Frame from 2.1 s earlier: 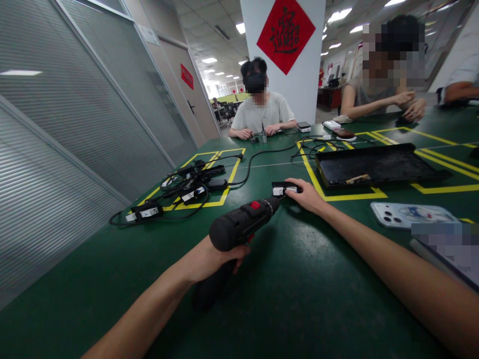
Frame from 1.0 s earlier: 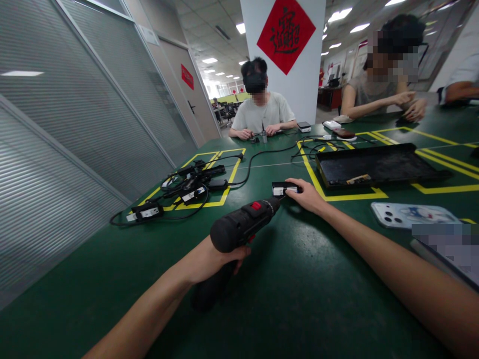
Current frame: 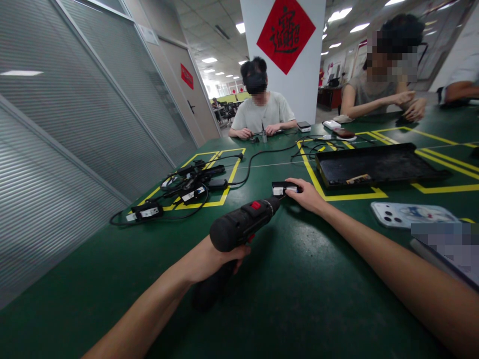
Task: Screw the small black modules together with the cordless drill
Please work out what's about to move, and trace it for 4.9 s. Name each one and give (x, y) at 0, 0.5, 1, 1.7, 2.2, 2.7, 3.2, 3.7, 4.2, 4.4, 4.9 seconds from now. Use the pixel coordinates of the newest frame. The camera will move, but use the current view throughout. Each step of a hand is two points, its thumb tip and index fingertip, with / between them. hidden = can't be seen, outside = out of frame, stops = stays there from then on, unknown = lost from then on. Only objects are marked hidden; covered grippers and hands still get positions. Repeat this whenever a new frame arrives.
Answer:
left hand: (254, 252)/(253, 242) (253, 250)/(252, 243) (252, 250)/(251, 246) (254, 251)/(252, 243) (255, 250)/(259, 229) (256, 254)/(255, 245) (257, 253)/(258, 238) (257, 251)/(256, 242) (258, 250)/(260, 232) stops

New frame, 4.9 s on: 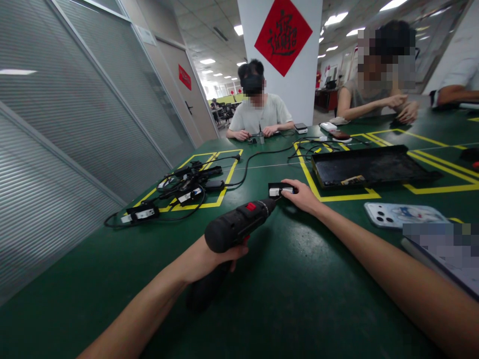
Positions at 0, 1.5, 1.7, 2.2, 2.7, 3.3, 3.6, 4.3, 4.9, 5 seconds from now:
left hand: (251, 250)/(253, 233) (252, 251)/(252, 239) (251, 252)/(250, 242) (251, 251)/(249, 241) (250, 252)/(249, 243) (252, 254)/(252, 241) (252, 254)/(256, 229) (248, 253)/(248, 245) (249, 251)/(253, 239) (250, 252)/(253, 238)

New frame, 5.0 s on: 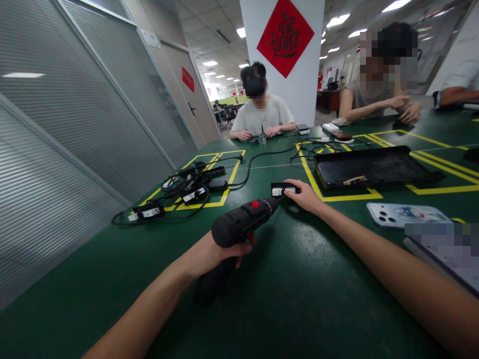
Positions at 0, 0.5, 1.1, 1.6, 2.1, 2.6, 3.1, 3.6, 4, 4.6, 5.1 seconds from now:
left hand: (254, 249)/(257, 236) (257, 251)/(259, 234) (255, 252)/(256, 240) (254, 250)/(256, 238) (256, 250)/(259, 219) (257, 253)/(261, 221) (255, 254)/(260, 229) (256, 248)/(259, 229) (257, 251)/(261, 224) (256, 248)/(258, 228) (254, 247)/(255, 235)

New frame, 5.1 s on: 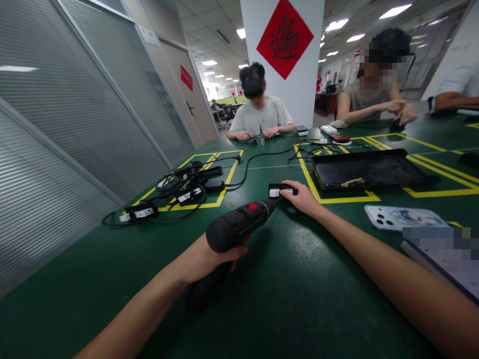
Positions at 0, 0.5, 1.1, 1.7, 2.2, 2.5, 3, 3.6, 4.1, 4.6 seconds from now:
left hand: (250, 250)/(252, 237) (252, 255)/(256, 235) (252, 253)/(252, 242) (251, 253)/(255, 222) (251, 253)/(255, 239) (250, 254)/(255, 238) (251, 255)/(254, 243) (250, 255)/(251, 245) (251, 255)/(248, 246) (250, 253)/(250, 242)

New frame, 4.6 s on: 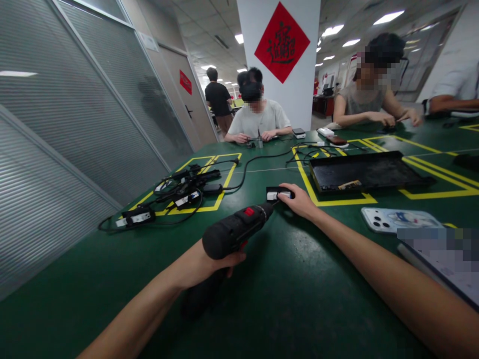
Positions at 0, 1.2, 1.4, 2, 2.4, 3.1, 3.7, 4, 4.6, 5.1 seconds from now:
black cordless drill: (230, 237) (234, 241) (234, 242) (231, 239) (231, 241) (219, 240) (226, 236) (232, 242) stops
left hand: (247, 258)/(247, 247) (251, 259)/(251, 245) (248, 260)/(251, 244) (246, 256)/(247, 246) (241, 258)/(241, 250) (237, 254)/(242, 239) (242, 252)/(242, 241) stops

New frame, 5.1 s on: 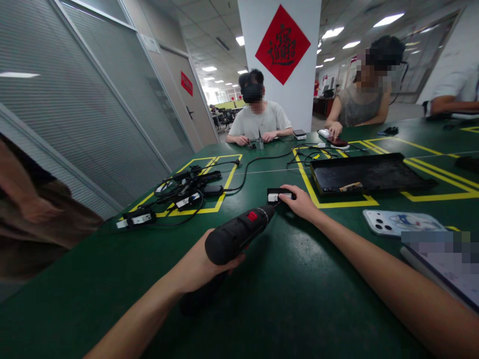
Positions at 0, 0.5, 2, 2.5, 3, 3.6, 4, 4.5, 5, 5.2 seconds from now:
black cordless drill: (233, 241) (236, 247) (287, 274) hidden hidden (290, 272) stops
left hand: (244, 258)/(244, 249) (245, 261)/(246, 248) (282, 294)/(293, 241) unknown
right hand: (282, 196)/(280, 188) (281, 195)/(281, 189) (286, 185)/(283, 180) unknown

